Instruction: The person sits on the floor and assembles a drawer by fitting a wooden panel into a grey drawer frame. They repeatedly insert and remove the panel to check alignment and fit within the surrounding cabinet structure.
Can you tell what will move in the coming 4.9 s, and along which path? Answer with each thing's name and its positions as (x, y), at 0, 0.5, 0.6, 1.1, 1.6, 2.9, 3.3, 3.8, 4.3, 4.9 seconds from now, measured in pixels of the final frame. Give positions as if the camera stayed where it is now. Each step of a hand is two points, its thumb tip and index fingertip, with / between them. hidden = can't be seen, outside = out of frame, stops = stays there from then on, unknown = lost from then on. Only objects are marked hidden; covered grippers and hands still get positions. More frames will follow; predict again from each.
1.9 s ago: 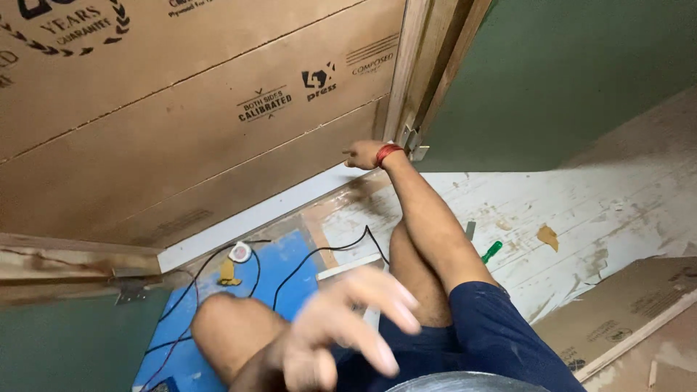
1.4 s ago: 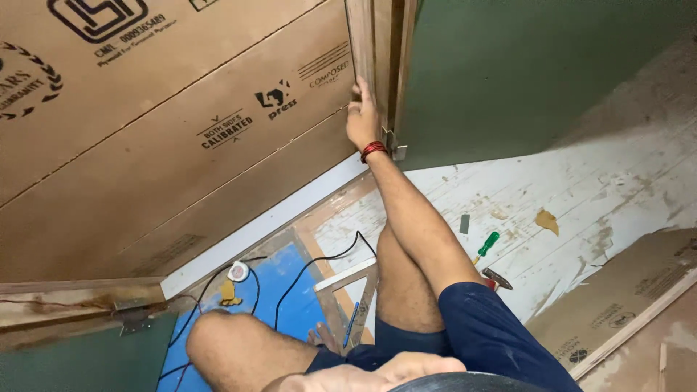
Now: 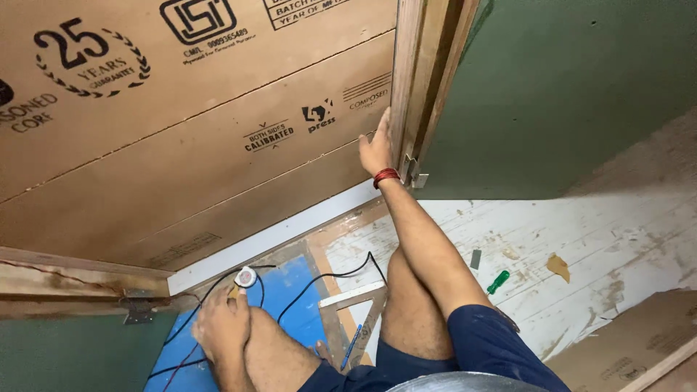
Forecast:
shallow grey drawer with narrow plywood front: (267, 205) (267, 205) (267, 205) (267, 205) (267, 205) (267, 205) (267, 205) (267, 205) (267, 207) (255, 230)
left hand: (243, 294)/(229, 286) (242, 295)/(227, 287) (241, 295)/(228, 287) (241, 297)/(229, 289) (239, 297)/(228, 289) (247, 288)/(234, 281) (249, 245)/(250, 241) (279, 223)/(292, 219) (257, 226)/(281, 217) (263, 248)/(285, 239)
right hand: (363, 135)/(390, 103) (358, 145)/(387, 105) (356, 152)/(382, 118) (352, 149)/(374, 131) (378, 128)/(405, 112) (386, 122)/(388, 114) (382, 129)/(383, 119) (326, 216)/(327, 214) (300, 211)/(297, 210) (291, 203)/(284, 200)

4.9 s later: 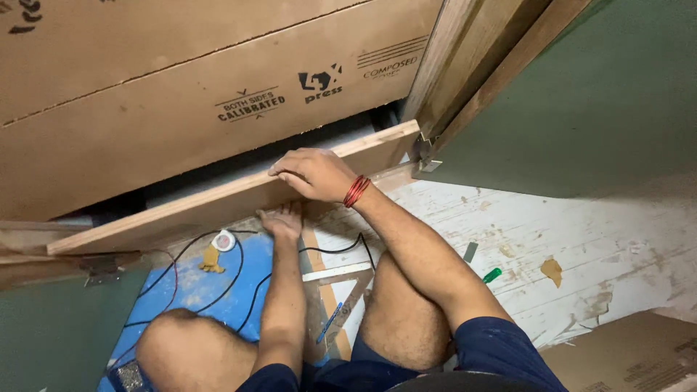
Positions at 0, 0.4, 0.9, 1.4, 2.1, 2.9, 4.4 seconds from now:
shallow grey drawer with narrow plywood front: (245, 196) (274, 206) (281, 222) (274, 212) (252, 221) hidden hidden
deep grey drawer with printed plywood front: (212, 118) (212, 118) (212, 118) (203, 109) (210, 119) (237, 225) (193, 307)
left hand: (256, 209)/(280, 200) (238, 251)/(239, 254) (190, 278)/(153, 311) (186, 251)/(156, 280) (158, 184)/(106, 169) (210, 291)/(217, 296) (176, 360)/(183, 355)
right hand: (285, 177)/(276, 172) (307, 191)/(299, 180) (366, 103)/(363, 105) (374, 97)/(374, 94) (392, 107)/(390, 108) (368, 378)/(357, 366) (434, 227)/(435, 226)

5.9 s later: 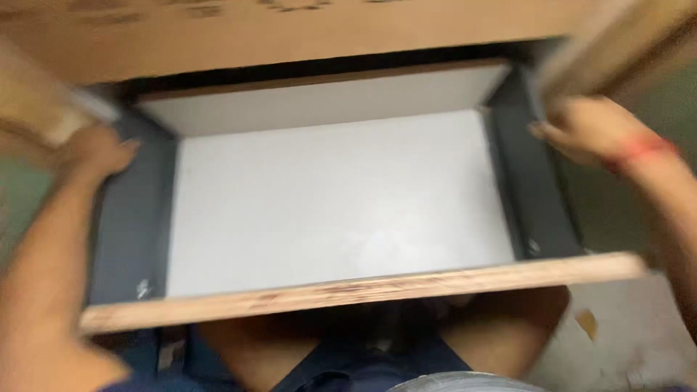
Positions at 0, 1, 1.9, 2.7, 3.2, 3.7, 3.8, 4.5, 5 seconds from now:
deep grey drawer with printed plywood front: (338, 201) (344, 221) (320, 216) (260, 177) (314, 75) (328, 66) (320, 69) (339, 73) (320, 70)
left hand: (139, 145)/(108, 146) (137, 145)/(99, 143) (102, 135)/(91, 138) (162, 203)/(101, 173) (259, 116)/(198, 94) (259, 118)/(208, 98) (259, 123)/(214, 105) (278, 119)/(222, 103) (239, 115)/(196, 112)
right hand: (535, 133)/(563, 139) (531, 162)/(535, 145) (479, 306)/(477, 262) (415, 129)/(410, 116) (473, 231)/(471, 222) (457, 240)/(457, 233) (456, 241)/(457, 235) (474, 244)/(473, 236) (460, 239)/(461, 232)

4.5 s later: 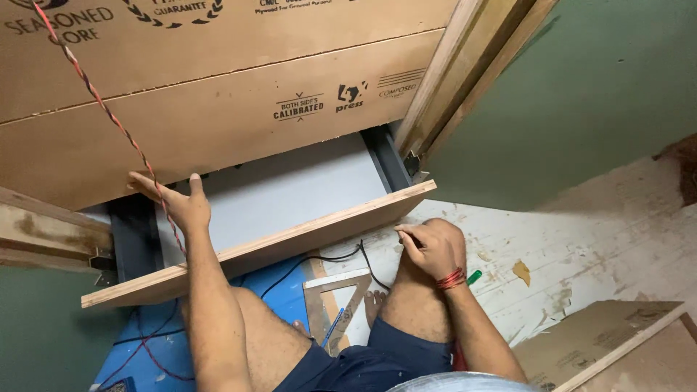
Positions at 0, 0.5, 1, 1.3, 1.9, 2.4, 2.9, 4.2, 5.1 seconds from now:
left hand: (194, 177)/(129, 177) (151, 184)/(103, 193) (135, 187)/(80, 197) (87, 195)/(45, 206) (92, 195)/(50, 206) (123, 191)/(82, 199) (130, 193)/(88, 200) (126, 208)/(90, 218) (137, 201)/(140, 198)
right hand: (402, 235)/(399, 228) (390, 234)/(389, 228) (390, 230)/(390, 227) (389, 234)/(389, 231) (392, 235)/(390, 229) (389, 227)/(390, 222) (388, 226)/(390, 222) (395, 235)/(394, 228) (410, 133)/(427, 110)

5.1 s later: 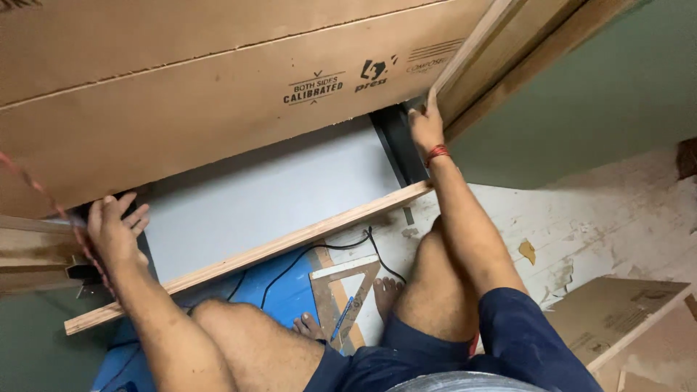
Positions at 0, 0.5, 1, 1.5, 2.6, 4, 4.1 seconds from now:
left hand: (106, 199)/(108, 192) (107, 198)/(109, 194) (107, 198)/(98, 196) (102, 199)/(90, 195) (92, 209)/(71, 202) (98, 205)/(48, 217) (102, 202)/(53, 212)
right hand: (414, 109)/(431, 83) (395, 105)/(424, 81) (405, 94)/(443, 58) (421, 94)/(450, 46) (419, 90)/(456, 46) (419, 87)/(466, 52) (416, 88)/(462, 55)

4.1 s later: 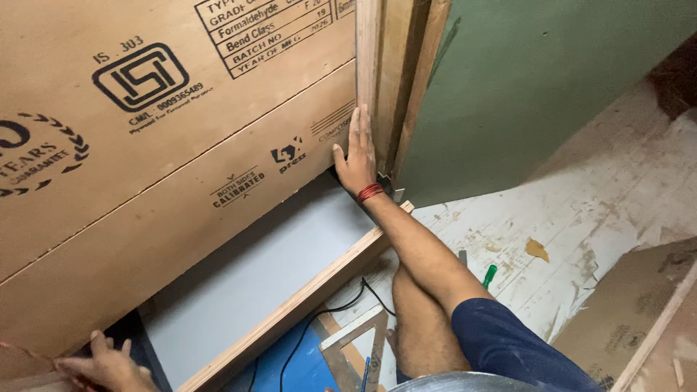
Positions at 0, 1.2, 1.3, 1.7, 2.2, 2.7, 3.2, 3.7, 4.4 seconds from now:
shallow grey drawer with narrow plywood front: (274, 289) (274, 289) (274, 289) (274, 289) (274, 289) (259, 284) (241, 266) (231, 266) (239, 260)
left hand: (97, 338)/(56, 362) (98, 337)/(54, 364) (98, 336)/(55, 364) (100, 334)/(59, 362) (113, 336)/(70, 354) (66, 376)/(44, 376) (85, 370)/(41, 383) (113, 335)/(84, 345) (102, 337)/(74, 348)
right hand: (336, 145)/(360, 108) (323, 114)/(347, 78) (323, 129)/(346, 95) (319, 155)/(346, 143) (322, 157)/(343, 148) (295, 290)/(278, 269) (269, 240)/(262, 231) (290, 239)/(287, 218) (305, 194)/(312, 188)

